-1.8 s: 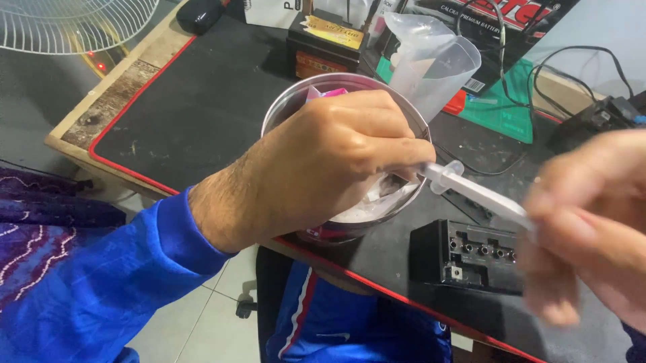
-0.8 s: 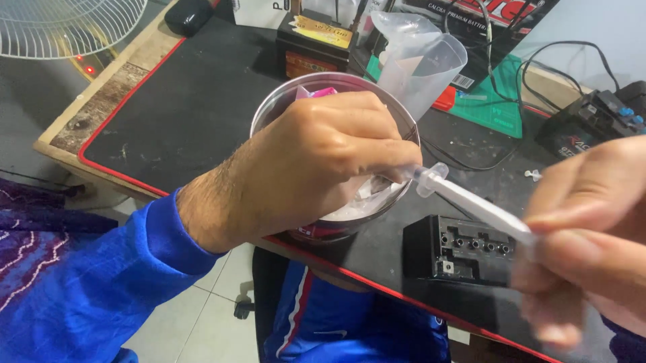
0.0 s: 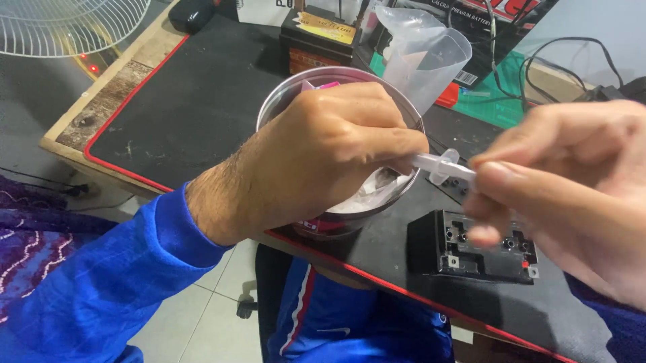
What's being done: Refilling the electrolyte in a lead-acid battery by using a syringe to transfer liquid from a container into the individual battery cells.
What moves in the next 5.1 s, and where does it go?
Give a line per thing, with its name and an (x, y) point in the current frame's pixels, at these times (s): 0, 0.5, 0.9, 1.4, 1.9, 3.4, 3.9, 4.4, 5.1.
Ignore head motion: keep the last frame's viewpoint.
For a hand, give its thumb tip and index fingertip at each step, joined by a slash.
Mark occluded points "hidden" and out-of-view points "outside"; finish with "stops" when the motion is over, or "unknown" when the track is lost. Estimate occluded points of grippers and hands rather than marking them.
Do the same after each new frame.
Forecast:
clear plastic syringe with blue needle hub: (426, 162) (432, 163) (427, 147) outside (638, 249) (554, 230) (612, 239) (578, 242) (535, 239)
left hand: (400, 135)/(409, 160) (385, 135)/(404, 160) (416, 132)/(412, 150) (631, 297)/(637, 236) (492, 312)/(481, 213) (500, 306)/(495, 206) (472, 280)/(462, 196) (471, 281)/(468, 201) (467, 284)/(464, 202)
right hand: (490, 176)/(488, 180) (542, 189)/(551, 178) (442, 159)/(458, 155) outside outside (546, 219)/(591, 213) (633, 231)/outside (584, 236)/(622, 225) (527, 223)/(572, 223)

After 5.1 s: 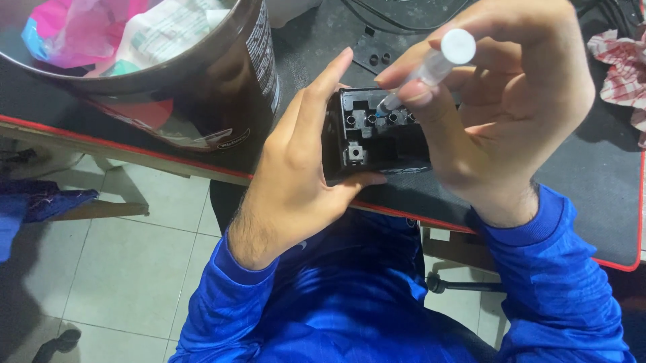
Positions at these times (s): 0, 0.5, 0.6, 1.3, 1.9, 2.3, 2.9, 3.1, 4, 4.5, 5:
clear plastic syringe with blue needle hub: (416, 82) (407, 78) (399, 78) (399, 80) (400, 78) (399, 76) (404, 80) (403, 80) (405, 81) (579, 38) (498, 74)
left hand: (379, 176)/(343, 57) (381, 177)/(344, 58) (382, 177)/(344, 58) (384, 176)/(345, 60) (382, 177)/(346, 59) (385, 177)/(345, 61) (387, 175)/(344, 71) (386, 177)/(340, 77) (354, 152)/(357, 59) (350, 152)/(334, 62) (358, 166)/(336, 67)
right hand: (403, 58)/(463, 38) (395, 55)/(442, 42) (382, 61)/(429, 44) (384, 64)/(422, 44) (377, 68)/(435, 45) (379, 70)/(436, 47) (391, 60)/(440, 47) (386, 67)/(438, 51) (387, 66)/(438, 47) (623, 55)/(645, 24) (578, 70)/(570, 55)

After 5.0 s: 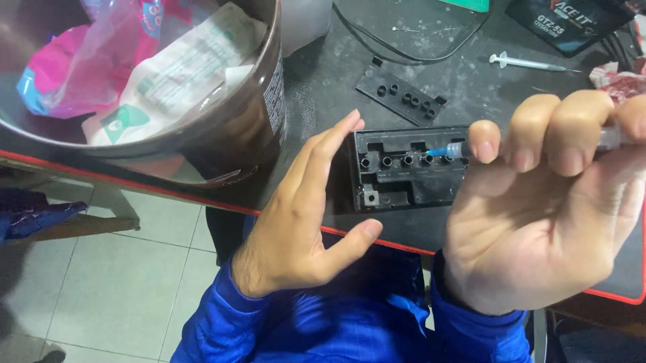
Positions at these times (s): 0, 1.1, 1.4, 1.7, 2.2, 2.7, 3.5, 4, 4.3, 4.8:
clear plastic syringe with blue needle hub: (530, 144) (510, 148) (516, 151) (516, 148) (519, 153) (501, 172) (481, 222) (473, 242) (543, 200) (519, 157)
right hand: (621, 152)/(612, 137) (598, 151)/(543, 182) (613, 155)/(555, 196) (609, 151)/(559, 195) (602, 153)/(567, 190) (595, 192)/(532, 214) (539, 285)/(498, 269) (523, 315)/(531, 312) (633, 244)/(572, 253) (626, 171)/(605, 169)

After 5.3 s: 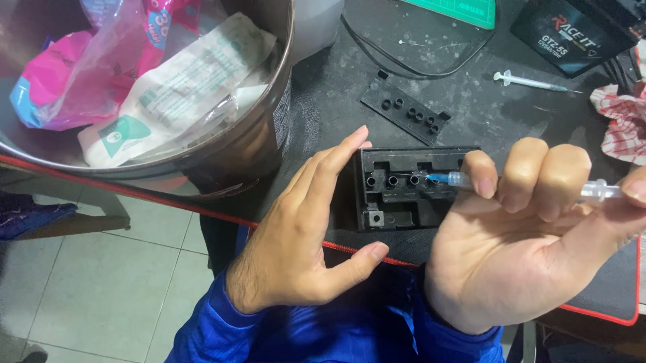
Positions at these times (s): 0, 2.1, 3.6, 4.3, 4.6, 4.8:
clear plastic syringe with blue needle hub: (525, 186) (579, 155) (100, 8) (174, 53) hidden hidden
left hand: (383, 248)/(362, 137) (384, 260)/(358, 136) (274, 173)/(285, 130) (186, 300)/(228, 267) unknown
right hand: (640, 214)/(614, 199) (584, 152)/(594, 167) unknown

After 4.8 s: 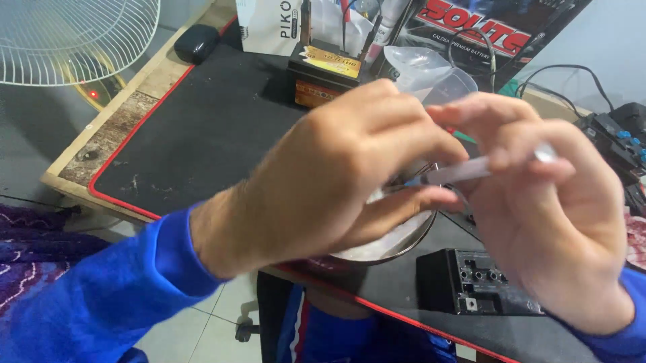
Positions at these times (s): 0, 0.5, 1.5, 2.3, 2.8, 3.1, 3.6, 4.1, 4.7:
clear plastic syringe with blue needle hub: (469, 169) (439, 149) (421, 145) (425, 154) (423, 161) (432, 166) (421, 166) (423, 170) (429, 172)
left hand: (456, 201)/(444, 162) (437, 162)/(426, 157) (410, 155)/(414, 151) (409, 161)/(404, 161) (406, 163)/(410, 162) (419, 166)/(414, 169) (410, 161)/(424, 163) (420, 171)/(418, 168) (425, 182)/(432, 172)
right hand: (550, 164)/(498, 168) (469, 139)/(440, 133) unknown

